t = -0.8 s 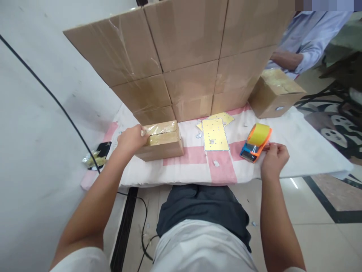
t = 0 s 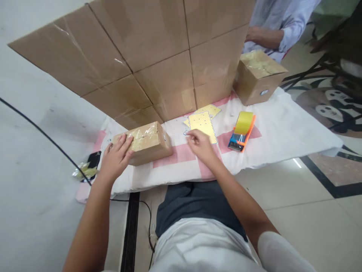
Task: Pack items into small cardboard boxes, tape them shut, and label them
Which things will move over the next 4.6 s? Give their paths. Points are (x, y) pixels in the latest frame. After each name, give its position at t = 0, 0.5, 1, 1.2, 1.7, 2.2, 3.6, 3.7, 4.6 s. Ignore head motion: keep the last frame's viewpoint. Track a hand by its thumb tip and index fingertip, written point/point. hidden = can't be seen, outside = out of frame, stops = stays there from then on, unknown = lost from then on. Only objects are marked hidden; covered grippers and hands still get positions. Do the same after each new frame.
taped small cardboard box: (144, 144) (145, 143) (145, 143) (143, 143) (142, 143) (142, 143) (204, 130) (283, 108) (331, 112)
left hand: (131, 149)/(131, 137) (131, 149)/(133, 136) (132, 149)/(133, 136) (131, 148)/(131, 136) (132, 149)/(133, 136) (131, 148)/(131, 138) (169, 166)/(168, 157) (172, 166)/(173, 157) (238, 103)/(240, 102)
right hand: (190, 139)/(187, 138) (168, 142)/(165, 141) (173, 138)/(169, 137) (171, 147)/(163, 142) (167, 146)/(162, 137) (168, 146)/(160, 137) (220, 154)/(262, 120) (283, 146)/outside (305, 133)/outside

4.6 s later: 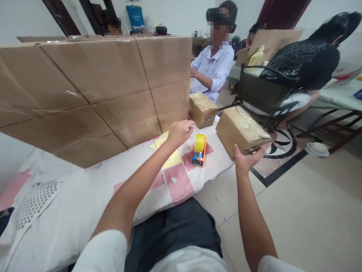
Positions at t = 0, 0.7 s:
left hand: (192, 129)/(194, 128) (218, 123)/(215, 125)
right hand: (234, 146)/(270, 143) (231, 147)/(260, 145)

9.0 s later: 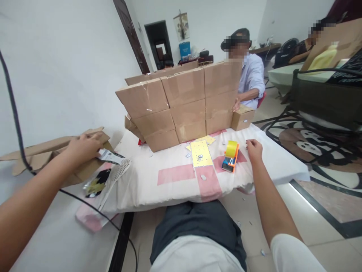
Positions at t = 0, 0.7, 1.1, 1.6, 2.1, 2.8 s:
small cardboard box with tabbed flaps: (65, 157) (130, 153) (136, 152) (141, 158) stops
green and white product packet: (111, 157) (159, 170) stops
black cable: (31, 171) (31, 171) (31, 171) (105, 182) (61, 200) (75, 206)
left hand: (100, 155)/(102, 153) (146, 167)/(152, 165) (149, 163)/(157, 159) (116, 186)/(104, 182) (60, 213)/(56, 206) (78, 215)/(76, 214)

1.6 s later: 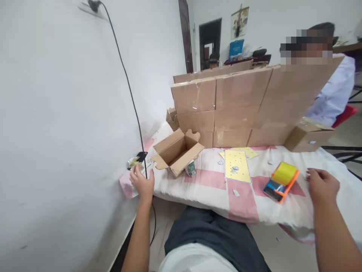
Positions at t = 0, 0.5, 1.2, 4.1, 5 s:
black cable: (145, 162) (113, 166) (120, 173) (128, 151) (128, 151)
left hand: (153, 169)/(144, 163) (113, 175)/(111, 169) (121, 181)/(119, 179) (236, 161)/(238, 162) (183, 169)/(179, 160)
right hand: (307, 173)/(307, 170) (307, 172)/(308, 171) (307, 174)/(307, 171) (306, 172)/(302, 171) (325, 179)/(324, 177)

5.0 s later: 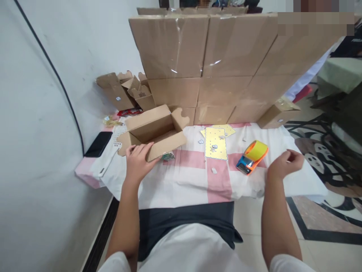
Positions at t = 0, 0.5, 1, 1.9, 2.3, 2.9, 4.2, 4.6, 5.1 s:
small cardboard box with tabbed flaps: (154, 134) (174, 136) (179, 142) (181, 145) (193, 142) (197, 140) (195, 140) (196, 140) (191, 136)
green and white product packet: (169, 156) (178, 160) (195, 188) (183, 141) (185, 137) hidden hidden hidden hidden
left hand: (160, 156)/(155, 144) (173, 157)/(171, 144) (174, 164)/(174, 150) (166, 161)/(157, 151) (174, 165)/(169, 149) (175, 166)/(173, 153) (173, 143)/(167, 125) (197, 150)/(197, 136) (194, 144)/(192, 132)
right hand: (286, 156)/(286, 154) (170, 161)/(170, 156) (194, 188)/(189, 173) (184, 148)/(184, 145) (184, 145)/(186, 136) unknown

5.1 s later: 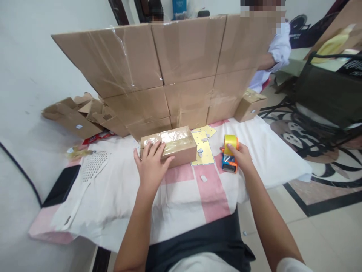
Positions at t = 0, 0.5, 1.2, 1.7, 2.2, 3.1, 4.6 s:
orange and blue tape dispenser with yellow roll: (230, 153) (217, 136) (222, 137) (226, 136) (223, 142) (223, 143) (215, 146)
left hand: (173, 157)/(168, 144) (212, 154)/(212, 145) (219, 154)/(217, 156) (219, 164)/(217, 165) (220, 170)/(218, 172) (213, 169)/(213, 170) (209, 170)/(209, 170)
right hand: (226, 143)/(225, 145) (235, 121)/(214, 123) (238, 124)/(224, 136) (253, 123)/(232, 132) (246, 123)/(221, 127) (244, 124)/(231, 140) unknown

